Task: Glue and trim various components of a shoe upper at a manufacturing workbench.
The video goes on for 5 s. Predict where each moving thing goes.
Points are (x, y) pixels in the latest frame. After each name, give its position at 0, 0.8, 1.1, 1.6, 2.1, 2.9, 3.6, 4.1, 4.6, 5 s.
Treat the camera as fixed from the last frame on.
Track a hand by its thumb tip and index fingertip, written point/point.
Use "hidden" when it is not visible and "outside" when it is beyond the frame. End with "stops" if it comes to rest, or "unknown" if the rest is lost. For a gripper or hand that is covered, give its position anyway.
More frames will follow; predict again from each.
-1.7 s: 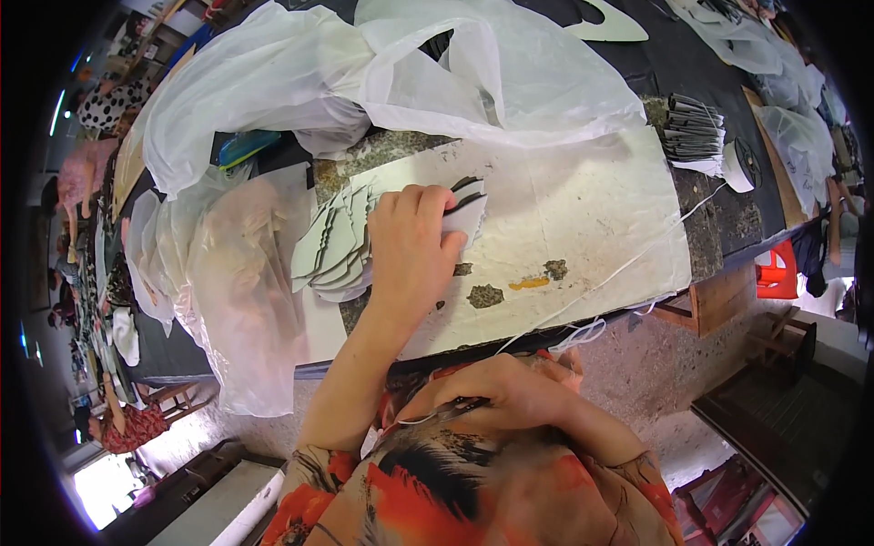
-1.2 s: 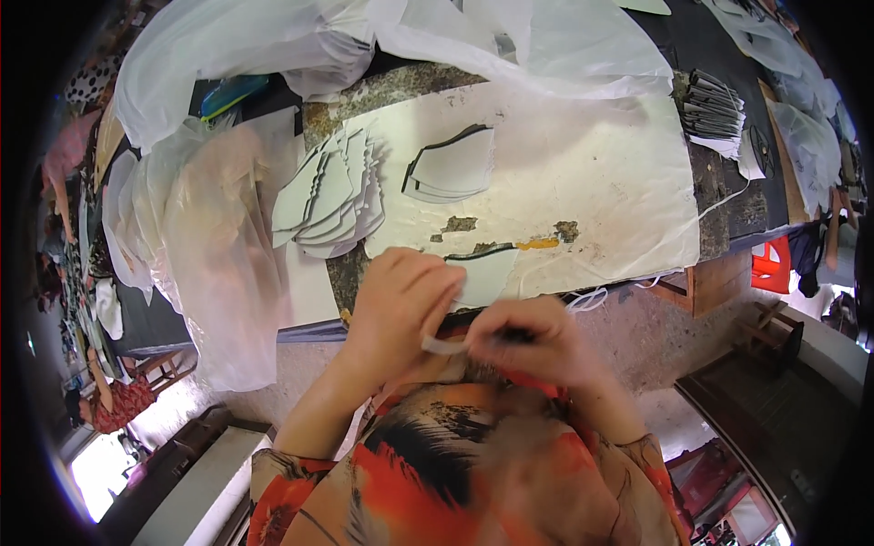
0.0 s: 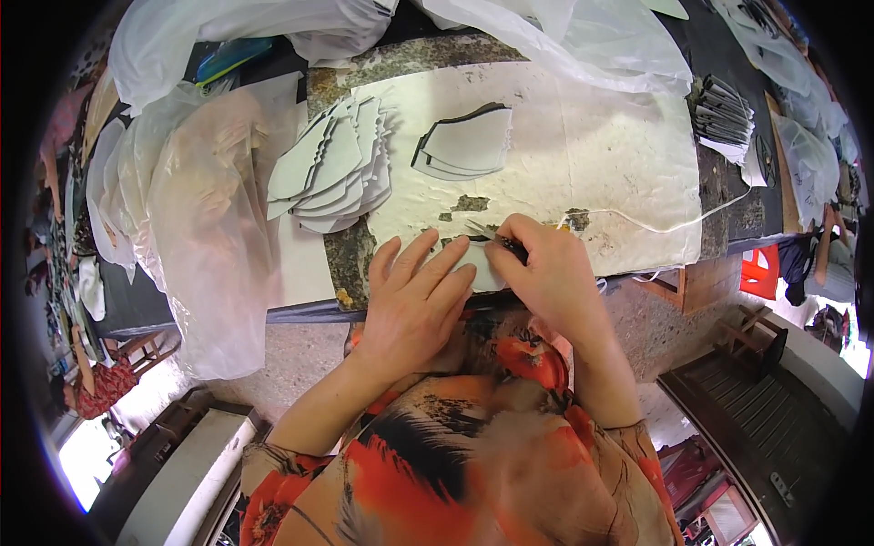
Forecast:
small dark thread snips: (498, 238) (517, 231) (525, 227) (537, 221) (540, 221) (537, 236) (503, 237) (477, 236) (483, 235) (504, 221)
long thin white tape: (642, 225) (641, 222) (645, 219) (648, 213) (650, 214) (651, 218) (653, 226) (644, 212) (647, 211) (651, 206)
grey shoe upper piece with black edge: (479, 265) (489, 262) (494, 262) (501, 261) (503, 260) (481, 274) (415, 291) (437, 296) (446, 295) (426, 298)
left hand: (462, 292)/(468, 270) (468, 281)/(476, 247) (468, 279)/(480, 250) (464, 284)/(498, 245) (482, 287)/(504, 242) (485, 298)/(471, 239) (439, 241)/(443, 251) (450, 251)/(460, 241) (457, 248)/(466, 238) (438, 259)/(443, 241)
right hand: (497, 249)/(505, 244) (518, 241)/(524, 236) (523, 237)/(532, 230) (531, 228)/(545, 223) (532, 227)/(549, 223) (522, 250)/(528, 240) (503, 274)/(485, 254) (491, 244)/(479, 250) (499, 219)/(488, 265) (516, 202)/(492, 252)

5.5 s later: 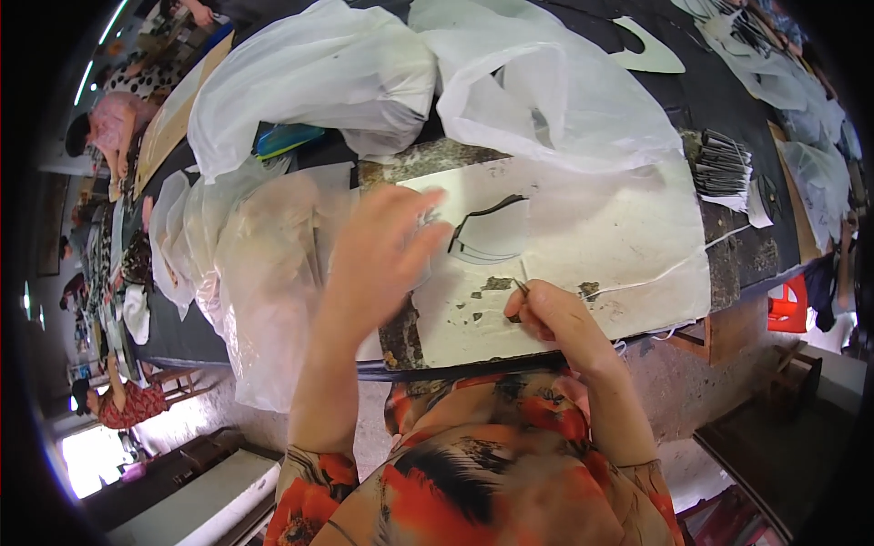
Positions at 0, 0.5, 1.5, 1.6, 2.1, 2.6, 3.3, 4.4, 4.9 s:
small dark thread snips: (523, 288) (585, 245) (519, 361) (521, 357) (540, 328) (523, 319) (520, 318) (525, 315) (525, 313)
long thin white tape: (658, 276) (688, 282) (652, 279) (649, 283) (646, 284) (644, 298) stops
grey shoe upper piece with black edge: (407, 306) (355, 243) stops
grey shoe upper piece with black edge: (493, 227) (512, 239) (511, 322) (511, 322) (500, 327) (494, 333) (494, 334) (499, 334) (501, 333)
left hand: (439, 238)/(434, 198) (500, 255)/(495, 221) (501, 320)/(503, 316) (499, 322)/(499, 321) (482, 353)/(485, 337) (481, 359)/(488, 340) (480, 358)/(487, 340) (483, 351)/(487, 331) (482, 350)/(493, 320)
right hand: (528, 292)/(512, 315) (558, 257)/(557, 243) (509, 368)/(502, 360) (505, 365)/(501, 355) (510, 337)/(516, 336) (506, 323)/(518, 322) (507, 324)/(519, 322) (515, 321)/(529, 322) (519, 316)/(529, 317)

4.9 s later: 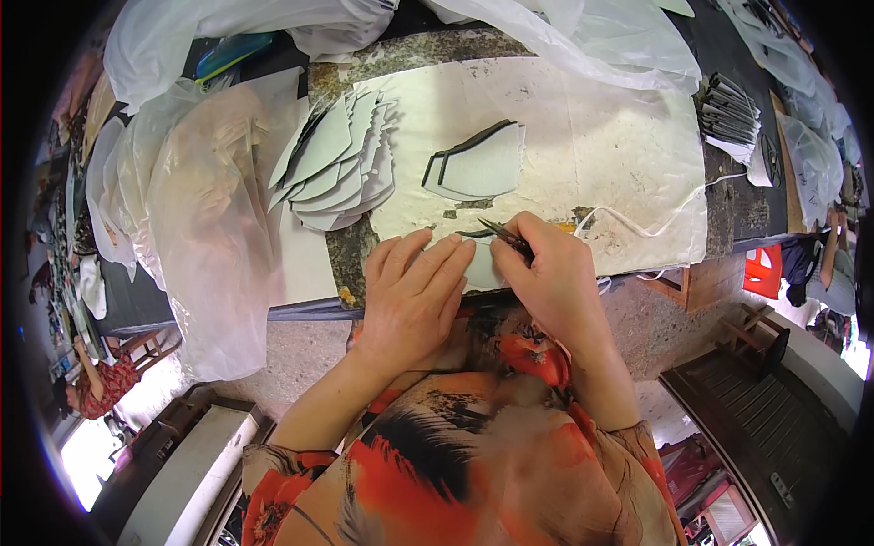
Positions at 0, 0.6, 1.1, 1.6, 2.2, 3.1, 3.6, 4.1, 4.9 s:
small dark thread snips: (508, 238) (514, 231) (520, 242) (521, 232) (532, 219) (540, 220) (555, 237) (553, 239) (544, 249)
long thin white tape: (649, 233) (651, 231) (651, 230) (655, 239) (656, 247) (664, 248) (678, 242) (668, 251) (665, 244)
grey shoe upper piece with black edge: (479, 261) (486, 259) (485, 260) (489, 259) (497, 259) (499, 252) (496, 264) (496, 265) (487, 280)
left hand: (456, 280)/(470, 244) (457, 282)/(473, 245) (456, 279)/(468, 243) (460, 280)/(472, 243) (461, 286)/(489, 237) (485, 277)/(489, 222) (488, 291)/(473, 234) (488, 290)/(474, 248) (485, 294)/(471, 261)
right hand: (501, 241)/(512, 242) (508, 236)/(518, 233) (511, 245)/(518, 240) (514, 234)/(524, 231) (523, 223)/(537, 222) (531, 221)/(545, 219) (542, 244)/(550, 233) (541, 248)/(549, 240) (528, 262)/(534, 251)

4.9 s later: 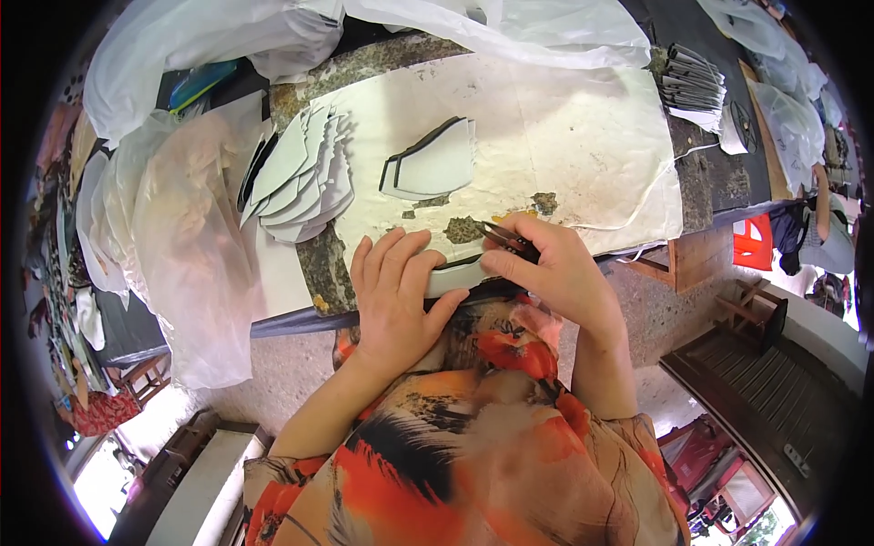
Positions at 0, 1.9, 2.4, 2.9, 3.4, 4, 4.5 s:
small dark thread snips: (509, 240) (514, 223) (507, 218) (462, 233) (467, 222) (472, 227) (514, 213)
long thin white tape: (634, 221) (631, 184) (628, 177) (623, 176) (627, 178) (626, 178) (632, 166)
grey shoe upper piece with black edge: (455, 277) (443, 279) (436, 280) (420, 278) (439, 274) (450, 273) (448, 270)
left hand: (456, 292)/(437, 260) (461, 253)/(456, 259) (454, 248)/(455, 250) (424, 242)/(433, 242) (443, 241)/(450, 236) (452, 241)/(456, 237) (453, 245)/(456, 239)
right hand: (493, 255)/(501, 243) (484, 239)/(487, 240) (481, 232)/(477, 234) (475, 245)/(465, 225) (481, 223)/(471, 230) (478, 211)/(470, 234) (472, 231)/(476, 230)

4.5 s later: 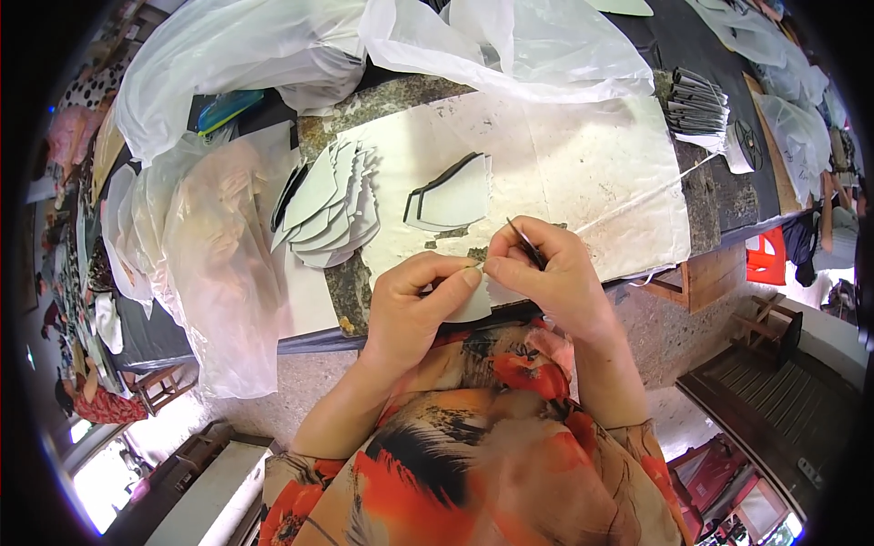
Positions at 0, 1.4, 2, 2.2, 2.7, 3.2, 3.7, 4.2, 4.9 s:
small dark thread snips: (527, 246) (513, 291) (541, 254) (502, 311) (497, 234) (481, 220) (483, 220) (480, 221) (485, 216)
long thin white tape: (636, 198) (636, 208) (641, 211) (621, 226) (635, 211) (628, 207) stops
grey shoe upper piece with black edge: (467, 298) (311, 214) stops
pair of grey shoe upper pieces with black edges: (452, 194) (452, 194) (452, 194) (465, 199) (458, 243) (454, 245) (455, 243) (458, 241) (463, 242)
left hand: (471, 275)/(474, 269) (483, 230)/(499, 213) (454, 207)/(452, 174) (450, 212)/(448, 179) (438, 287)/(451, 268) (451, 279)/(460, 259) (451, 278)/(457, 258) (451, 272)/(455, 259) (450, 272)/(454, 240)
right hand: (489, 263)/(493, 262) (499, 301)/(487, 287) (501, 266)/(504, 264) (475, 309)/(478, 303) (481, 243)/(487, 237) (475, 229)/(483, 226) (471, 229)/(477, 228) (473, 231)/(481, 225) (481, 221)/(489, 224)

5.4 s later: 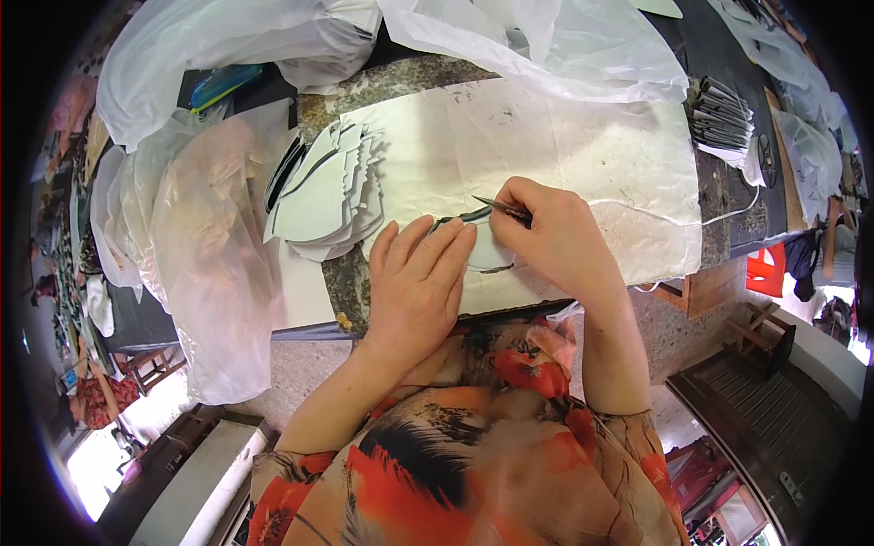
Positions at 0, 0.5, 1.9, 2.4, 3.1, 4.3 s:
small dark thread snips: (504, 209) (507, 205) (539, 182) (540, 181) (563, 196) (547, 199)
long thin white tape: (647, 212) (650, 209) (670, 200) (673, 201) (681, 214) (669, 213)
pair of grey shoe upper pieces with black edges: (481, 243) (485, 241) (499, 237) (501, 236) (502, 236) (486, 246)
left hand: (455, 267)/(469, 229) (456, 267)/(472, 228) (470, 269)/(499, 215) (472, 261)/(505, 210) (494, 266)/(480, 212) (448, 240)/(465, 187)
right hand: (500, 214)/(510, 212) (501, 210)/(514, 207) (528, 189)/(542, 193) (530, 189)/(543, 191) (535, 208)/(536, 201) (521, 210)/(519, 209)

